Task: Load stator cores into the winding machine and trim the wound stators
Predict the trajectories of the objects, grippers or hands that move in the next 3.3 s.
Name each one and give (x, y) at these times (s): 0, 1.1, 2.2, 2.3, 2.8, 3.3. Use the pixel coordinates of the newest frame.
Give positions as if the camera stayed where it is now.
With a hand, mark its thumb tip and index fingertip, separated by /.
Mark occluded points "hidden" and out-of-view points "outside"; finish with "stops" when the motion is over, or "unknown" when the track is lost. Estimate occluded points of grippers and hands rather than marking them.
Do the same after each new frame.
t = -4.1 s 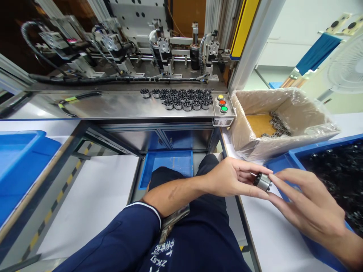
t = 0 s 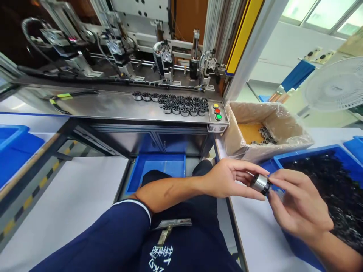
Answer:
steel stator core: (260, 183) (250, 181) (250, 174) (249, 176) (240, 171) (247, 175)
black plastic end cap: (267, 187) (256, 184) hidden hidden (236, 171) (242, 173)
left hand: (267, 215)/(271, 177) (255, 207)/(260, 174) (255, 186)/(247, 174) (258, 191)/(245, 174) (252, 194)/(254, 168) (254, 202)/(258, 170)
right hand: (268, 186)/(268, 179) (253, 187)/(260, 175) (297, 156)/(301, 154) (292, 160)/(297, 158) (295, 151)/(302, 156) (279, 175)/(278, 167)

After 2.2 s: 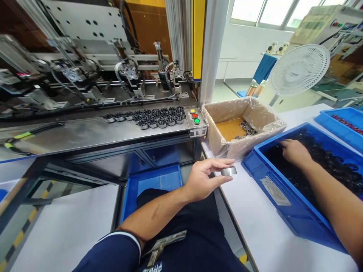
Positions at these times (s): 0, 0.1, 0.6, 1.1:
steel stator core: (229, 171) (228, 173) (219, 171) (225, 173)
left hand: (235, 182)/(227, 172) (238, 186)/(225, 172) (230, 191)/(231, 165) (233, 199)/(235, 165)
right hand: (274, 141)/(278, 138) (272, 145)/(275, 142) (272, 137)/(279, 140) (256, 165)/(250, 158)

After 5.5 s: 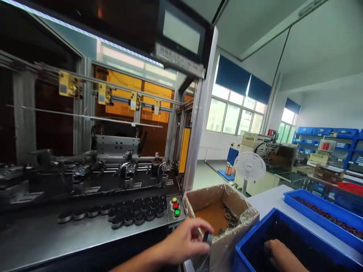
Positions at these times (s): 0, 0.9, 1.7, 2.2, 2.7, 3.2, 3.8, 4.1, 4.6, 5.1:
steel stator core: (208, 238) outside outside outside outside outside outside outside outside outside
left hand: (212, 254)/(214, 236) outside outside outside outside outside outside outside outside outside
right hand: (274, 254)/(272, 259) outside outside outside (261, 248)/(261, 251) unknown

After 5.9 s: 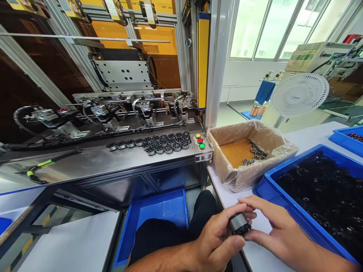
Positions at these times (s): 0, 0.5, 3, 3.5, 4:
left hand: (244, 248)/(248, 207) (246, 230)/(252, 204) (253, 152)/(251, 149) (261, 148)/(260, 144) (236, 238)/(233, 189)
right hand: (245, 227)/(241, 201) (247, 216)/(244, 201) unknown

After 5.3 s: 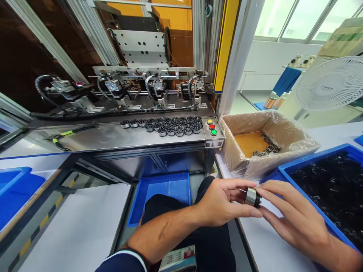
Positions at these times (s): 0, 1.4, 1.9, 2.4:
steel stator core: (251, 196) (246, 189) (241, 193) (235, 187)
black plastic end cap: (258, 199) (244, 192) (236, 192) (231, 186)
left hand: (266, 225)/(260, 188) (255, 194)/(254, 182) (253, 210)/(252, 182) (250, 210)/(249, 179)
right hand: (263, 203)/(256, 193) (306, 166)/(309, 164) (295, 172)/(300, 173) (316, 160)/(312, 156)

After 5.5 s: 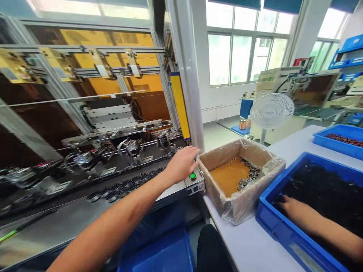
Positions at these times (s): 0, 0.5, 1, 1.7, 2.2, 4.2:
steel stator core: hidden hidden hidden (231, 255) (229, 264) outside
black plastic end cap: hidden hidden hidden (237, 256) (235, 267) outside
right hand: (290, 204)/(279, 207) (302, 210)/(288, 215) (291, 213)/(285, 221) (240, 263)/(241, 271) (245, 264)/(230, 258) unknown

